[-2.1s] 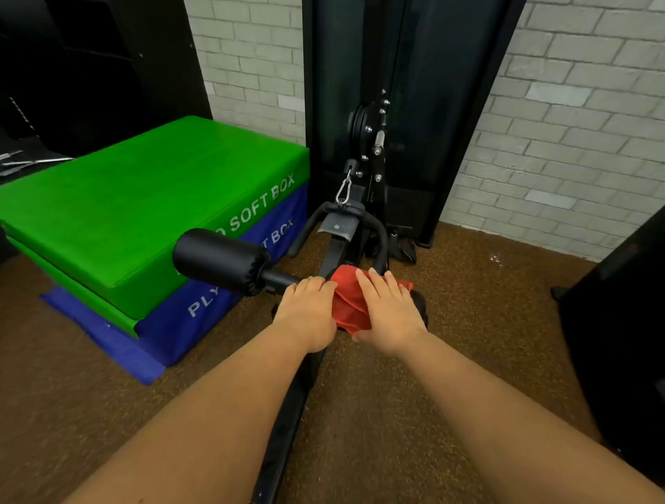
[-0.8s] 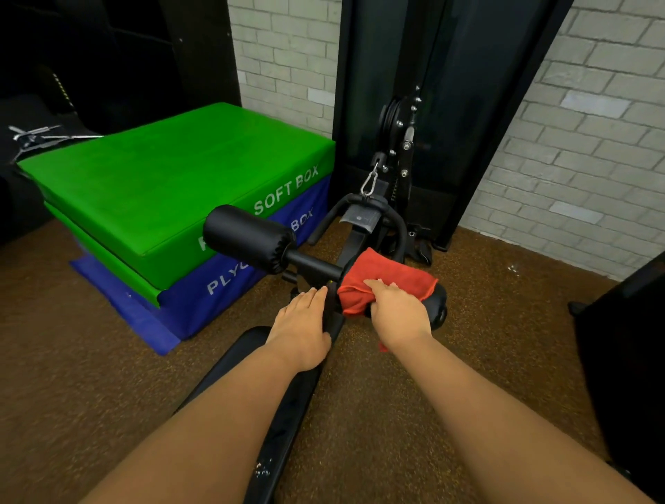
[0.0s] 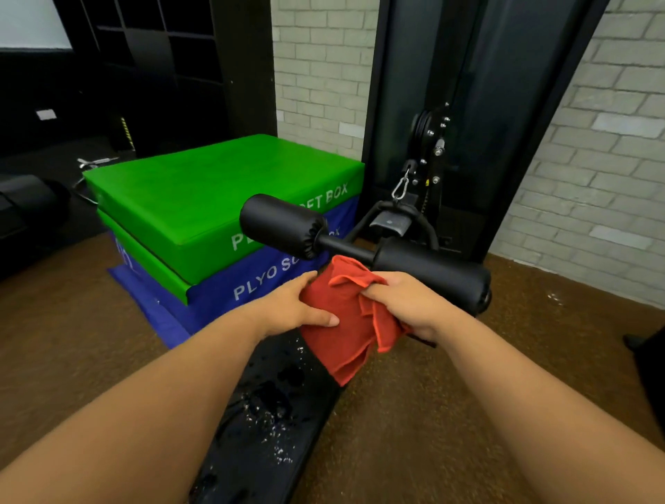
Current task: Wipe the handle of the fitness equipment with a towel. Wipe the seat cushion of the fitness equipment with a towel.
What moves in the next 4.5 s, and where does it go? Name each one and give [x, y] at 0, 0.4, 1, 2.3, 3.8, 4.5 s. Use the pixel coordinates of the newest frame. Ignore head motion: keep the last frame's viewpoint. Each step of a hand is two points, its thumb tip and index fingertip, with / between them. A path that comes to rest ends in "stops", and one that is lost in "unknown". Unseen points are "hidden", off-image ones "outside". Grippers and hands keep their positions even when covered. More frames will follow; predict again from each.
red towel: [348, 317] [338, 326] [324, 333] [316, 328] [301, 347] [319, 337]
left hand: [343, 322]/[325, 278] [308, 325]/[310, 316] [302, 265]/[329, 309] [256, 366]/[264, 347] [247, 368]/[257, 345] [251, 369]/[262, 344]
right hand: [355, 289]/[345, 291] [349, 303]/[340, 296] [310, 342]/[308, 322] [334, 331]/[326, 319] [313, 340]/[296, 339] [323, 342]/[318, 319]

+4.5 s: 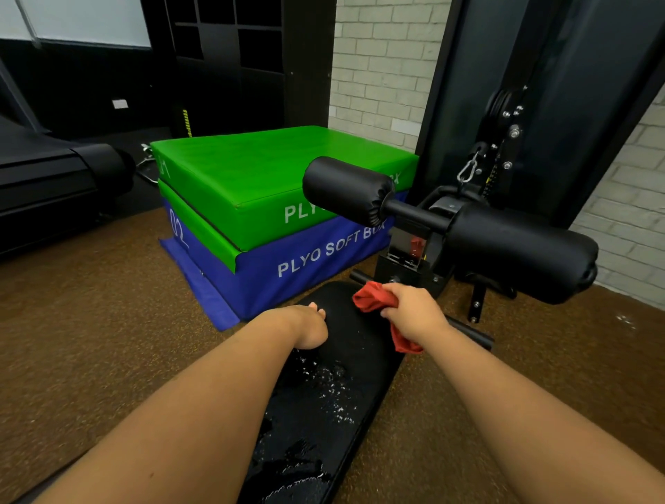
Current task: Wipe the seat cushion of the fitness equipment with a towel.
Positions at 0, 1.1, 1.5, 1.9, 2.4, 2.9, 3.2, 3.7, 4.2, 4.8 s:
red towel: [380, 303] [386, 338] [366, 293] [337, 294] [320, 308] [353, 330] [375, 312] [357, 326] [346, 336] [348, 370]
left hand: [310, 323]/[319, 303] [313, 324]/[315, 305] [304, 330]/[312, 308] [288, 322]/[294, 314] [279, 322]/[277, 288] [284, 332]/[298, 306] [289, 336]/[297, 311] [274, 342]/[290, 320] [295, 413]/[260, 340] [268, 371]/[265, 352]
right hand: [385, 308]/[380, 285] [391, 337]/[372, 336] [381, 296]/[363, 284] [352, 298]/[328, 283] [339, 312]/[310, 299] [367, 322]/[335, 316] [396, 314]/[371, 293] [380, 331]/[350, 315] [367, 345]/[339, 328] [374, 374]/[338, 362]

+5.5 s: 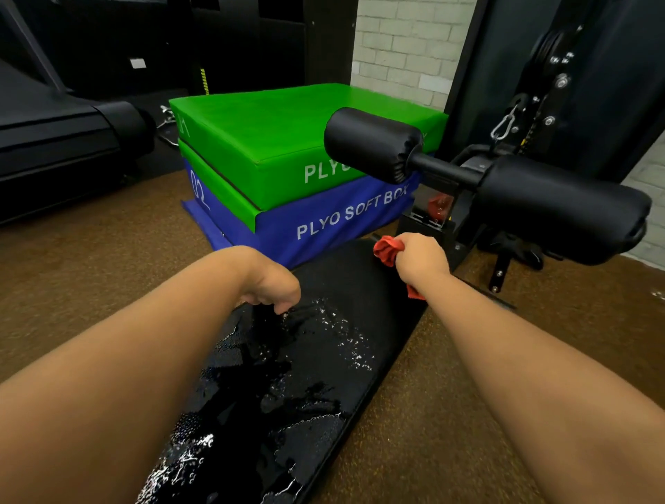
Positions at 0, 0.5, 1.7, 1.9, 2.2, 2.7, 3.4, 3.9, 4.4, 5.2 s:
red towel: [391, 253] [331, 270] [327, 325] [338, 323] [373, 283] [366, 319] [338, 354] [355, 303] [291, 313] [289, 293]
left hand: [277, 309]/[272, 311] [268, 314]/[270, 310] [249, 319]/[266, 305] [250, 318]/[266, 308] [252, 319]/[268, 309] [258, 316]/[270, 309] [256, 323]/[267, 318] [263, 309]/[273, 299] [235, 311]/[240, 313] [224, 309]/[242, 304]
right hand: [405, 255]/[392, 250] [349, 269]/[327, 264] [354, 322]/[318, 318] [349, 316]/[320, 311] [389, 281]/[360, 272] [389, 320]/[360, 306] [359, 355]/[327, 337] [363, 300]/[342, 285] [312, 323]/[284, 300] [309, 294]/[281, 272]

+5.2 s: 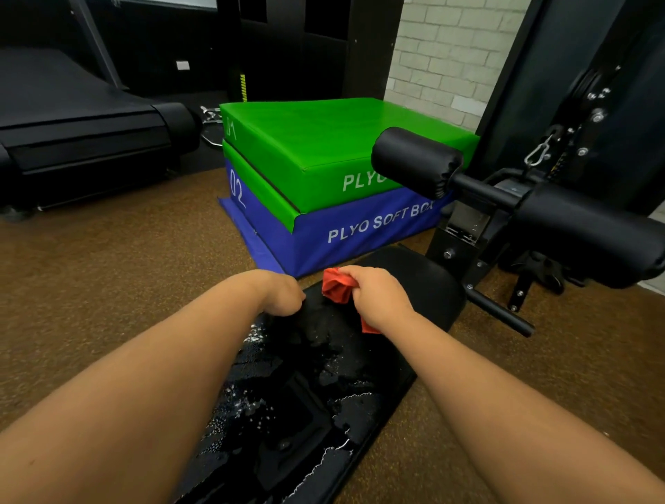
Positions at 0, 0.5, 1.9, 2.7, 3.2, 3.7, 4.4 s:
red towel: [341, 287] [328, 286] [345, 309] [361, 287] [339, 320] [402, 317] [390, 338]
left hand: [289, 295]/[299, 293] [276, 295]/[272, 302] [276, 298]/[269, 307] [282, 302]/[273, 310] [276, 318]/[274, 309] [274, 325]/[279, 296] [279, 335]/[284, 303]
right hand: [359, 289]/[335, 269] [326, 299]/[325, 283] [356, 307]/[335, 299] [373, 292]/[354, 280] [347, 324]/[326, 312] [402, 311]/[386, 292] [400, 350]/[384, 329]

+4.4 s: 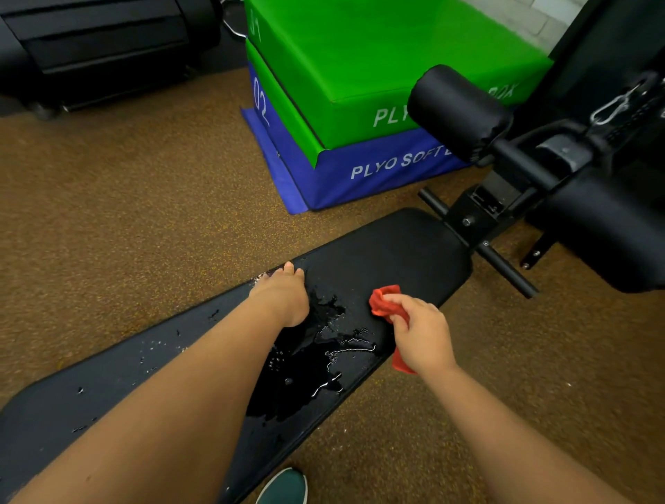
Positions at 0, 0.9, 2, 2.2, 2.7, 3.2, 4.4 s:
red towel: [389, 307] [357, 282] [398, 265] [384, 278] [344, 313] [334, 262] [276, 276]
left hand: [291, 295]/[298, 262] [324, 366]/[301, 275] [324, 363]/[299, 274] [324, 362]/[300, 273] [326, 359]/[290, 273] [319, 355]/[254, 285] [303, 365]/[235, 300]
right hand: [395, 318]/[384, 297] [363, 288]/[356, 269] [403, 259]/[396, 242] [389, 273]/[375, 258] [347, 309]/[330, 292] [335, 261]/[341, 241] [279, 271]/[272, 255]

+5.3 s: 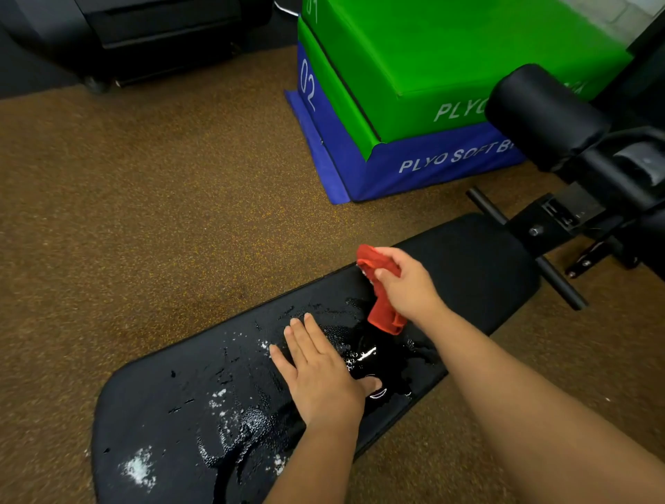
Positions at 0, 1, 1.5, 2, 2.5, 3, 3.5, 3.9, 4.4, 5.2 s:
red towel: [378, 283] [385, 284] [365, 296] [373, 346] [398, 316] [383, 304] [365, 304] [373, 341] [434, 325] [408, 369]
left hand: [380, 371]/[298, 311] [380, 372]/[300, 311] [379, 373]/[301, 312] [378, 379]/[303, 314] [378, 382]/[304, 314] [377, 381]/[303, 314] [377, 381]/[303, 315] [375, 381]/[304, 315] [378, 385]/[305, 316] [372, 403]/[306, 316]
right hand: [379, 274]/[366, 252] [384, 277]/[370, 259] [372, 302]/[354, 284] [389, 346]/[361, 340] [394, 305]/[387, 283] [387, 313]/[378, 281] [376, 309]/[352, 293] [387, 347]/[359, 330] [440, 318]/[430, 292] [418, 366]/[409, 336]

